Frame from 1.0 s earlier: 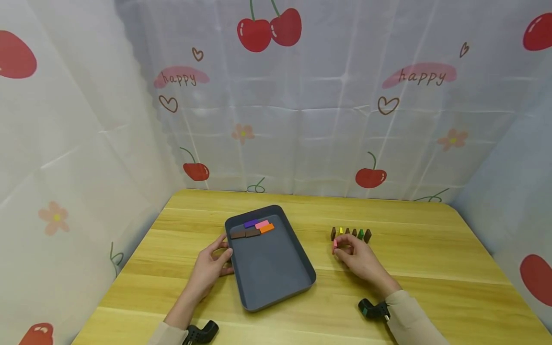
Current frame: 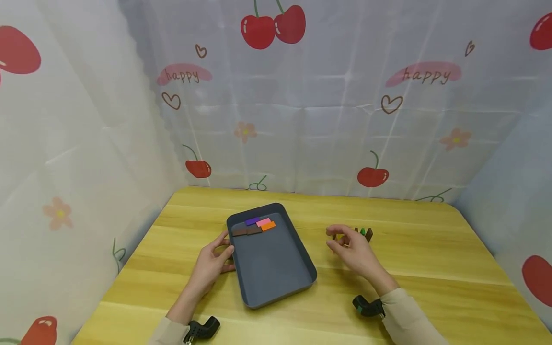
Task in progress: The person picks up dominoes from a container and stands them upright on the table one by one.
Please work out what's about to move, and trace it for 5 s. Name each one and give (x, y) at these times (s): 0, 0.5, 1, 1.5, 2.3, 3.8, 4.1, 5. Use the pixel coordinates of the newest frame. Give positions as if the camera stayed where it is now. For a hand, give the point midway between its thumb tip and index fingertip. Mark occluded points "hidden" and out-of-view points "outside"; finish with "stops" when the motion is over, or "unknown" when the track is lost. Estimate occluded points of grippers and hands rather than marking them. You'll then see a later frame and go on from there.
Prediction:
right hand: (329, 237) (303, 233) (281, 226) (268, 223) (267, 221) (266, 233) stops

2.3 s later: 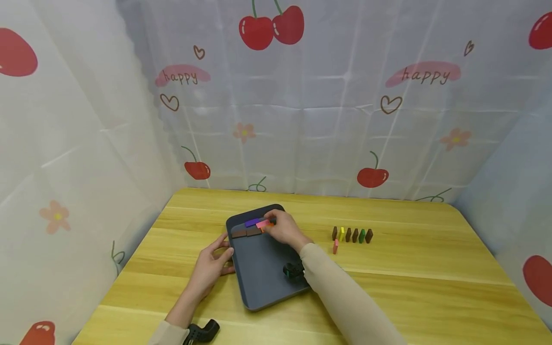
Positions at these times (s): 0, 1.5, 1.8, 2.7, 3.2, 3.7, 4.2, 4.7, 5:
orange domino: (265, 229) (266, 234) (267, 235) (264, 230) (266, 228) (270, 227) (277, 227) (283, 230) (289, 232)
right hand: (266, 223) (266, 235) (266, 236) (265, 233) (266, 230) (270, 230) (277, 231) (284, 233) (290, 236)

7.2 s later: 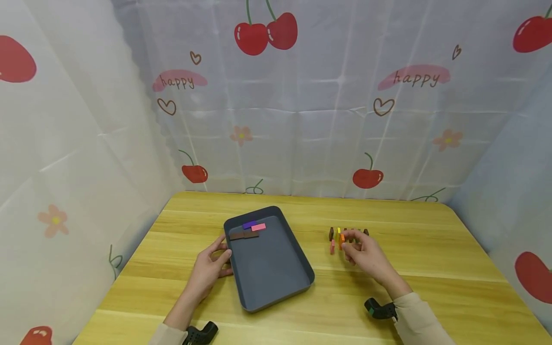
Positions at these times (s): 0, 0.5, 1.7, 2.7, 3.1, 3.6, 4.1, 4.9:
right hand: (342, 240) (342, 244) (342, 245) (341, 244) (343, 239) (328, 232) (305, 226) (275, 224)

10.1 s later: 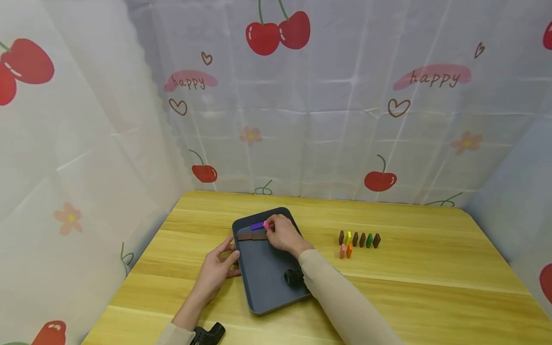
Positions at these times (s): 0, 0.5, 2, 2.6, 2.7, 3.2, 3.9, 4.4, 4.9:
pink domino: (267, 225) (266, 225) (282, 226) (292, 229) (294, 230) (307, 236) (332, 238) (351, 237) (362, 241)
right hand: (268, 228) (267, 228) (281, 232) (292, 235) (294, 236) (307, 241) (332, 244) (349, 241) (362, 244)

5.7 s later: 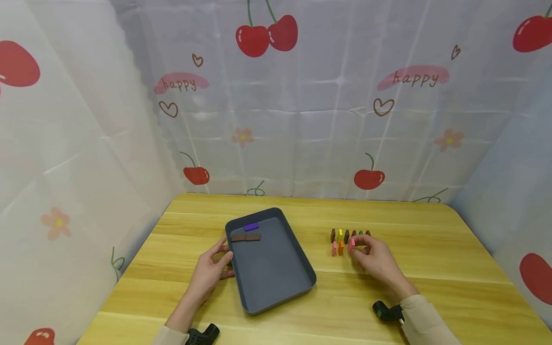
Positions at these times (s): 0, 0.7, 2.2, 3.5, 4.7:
right hand: (353, 245) (350, 246) (350, 248) (346, 237) (302, 224)

